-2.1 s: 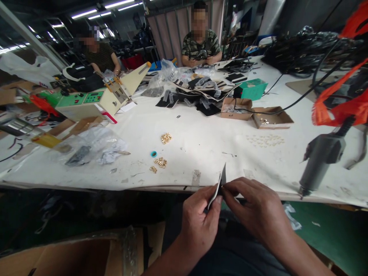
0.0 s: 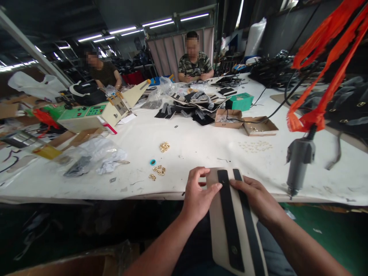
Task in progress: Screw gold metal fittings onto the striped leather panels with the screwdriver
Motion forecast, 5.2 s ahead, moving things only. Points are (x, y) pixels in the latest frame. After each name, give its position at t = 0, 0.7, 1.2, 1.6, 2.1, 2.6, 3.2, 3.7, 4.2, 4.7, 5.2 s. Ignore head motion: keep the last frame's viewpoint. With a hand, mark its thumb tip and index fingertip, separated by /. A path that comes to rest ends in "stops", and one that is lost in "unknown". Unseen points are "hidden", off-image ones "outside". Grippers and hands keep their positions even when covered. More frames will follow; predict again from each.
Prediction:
black and beige striped leather panel: (235, 221) (232, 214) (239, 213) (235, 208) (232, 205) (233, 203) (236, 205) (238, 207) (239, 208) (239, 206) (238, 204)
left hand: (218, 185)/(213, 175) (223, 179)/(217, 166) (222, 180)/(218, 167) (221, 179)/(220, 167) (225, 182)/(225, 175) (227, 184)/(223, 176) stops
right hand: (229, 180)/(224, 182) (228, 176)/(231, 186) (227, 180)/(235, 183) (228, 179)/(234, 182) (230, 170)/(236, 175) (247, 153)/(247, 153) (248, 151)/(250, 156) (226, 172)/(229, 177) (225, 176)/(228, 181) (224, 174)/(226, 180) (265, 176)/(269, 173)

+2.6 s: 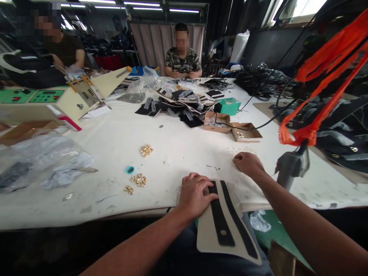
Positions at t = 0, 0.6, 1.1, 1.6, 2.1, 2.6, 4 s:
black and beige striped leather panel: (224, 220) (228, 222) (230, 225) (231, 226) (231, 223) (230, 221) (234, 234)
grey electric screwdriver: (289, 168) (289, 168) (289, 168) (289, 168) (289, 168) (289, 168) (237, 158)
right hand: (236, 161)/(235, 161) (237, 159)/(238, 164) (218, 185)/(221, 190) (216, 188)/(219, 193) (215, 187)/(217, 193) (260, 193)/(262, 187) (215, 169)/(221, 178)

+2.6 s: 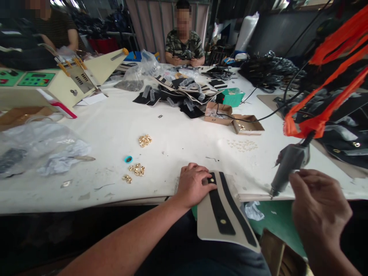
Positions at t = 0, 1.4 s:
black and beige striped leather panel: (225, 210) (229, 223)
grey electric screwdriver: (289, 166) (236, 149)
right hand: (258, 184)/(259, 179) (214, 160)/(219, 169)

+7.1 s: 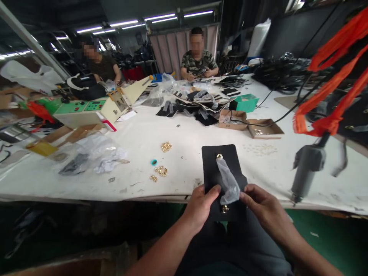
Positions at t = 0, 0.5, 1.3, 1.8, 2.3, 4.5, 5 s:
black and beige striped leather panel: (224, 182) (227, 201) (228, 208) (239, 217) (240, 222) hidden hidden
gold metal fitting: (225, 208) (223, 178) (228, 179) (237, 185) hidden hidden hidden
left hand: (220, 183)/(226, 183) (218, 179)/(223, 182) (219, 179)/(223, 190) (230, 185)/(234, 194) (233, 186)/(231, 199) (226, 183)/(226, 185) unknown
right hand: (239, 192)/(242, 197) (239, 185)/(239, 182) (232, 184)/(228, 180) (241, 189)/(235, 186) (244, 200)/(233, 193) (234, 154)/(230, 159) (199, 117)/(199, 113)

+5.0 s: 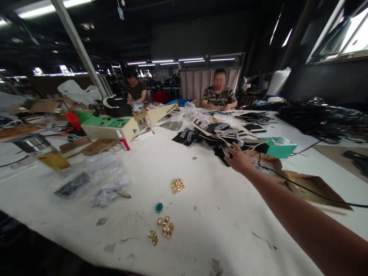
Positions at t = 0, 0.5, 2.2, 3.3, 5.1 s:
black and beige striped leather panel: (226, 153) (237, 172) outside outside hidden
right hand: (225, 156)/(225, 150) (265, 171)/(262, 160) unknown

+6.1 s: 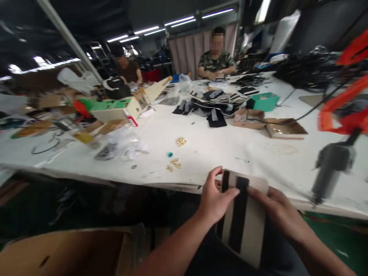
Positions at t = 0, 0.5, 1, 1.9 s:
black and beige striped leather panel: (243, 218) (243, 212) (242, 215) (243, 209)
left hand: (239, 191)/(224, 167) (238, 183)/(236, 171) (236, 181)/(235, 162) (241, 187)/(241, 178)
right hand: (250, 188)/(244, 193) (246, 180)/(252, 188) (247, 181)/(245, 178) (264, 149)/(267, 148)

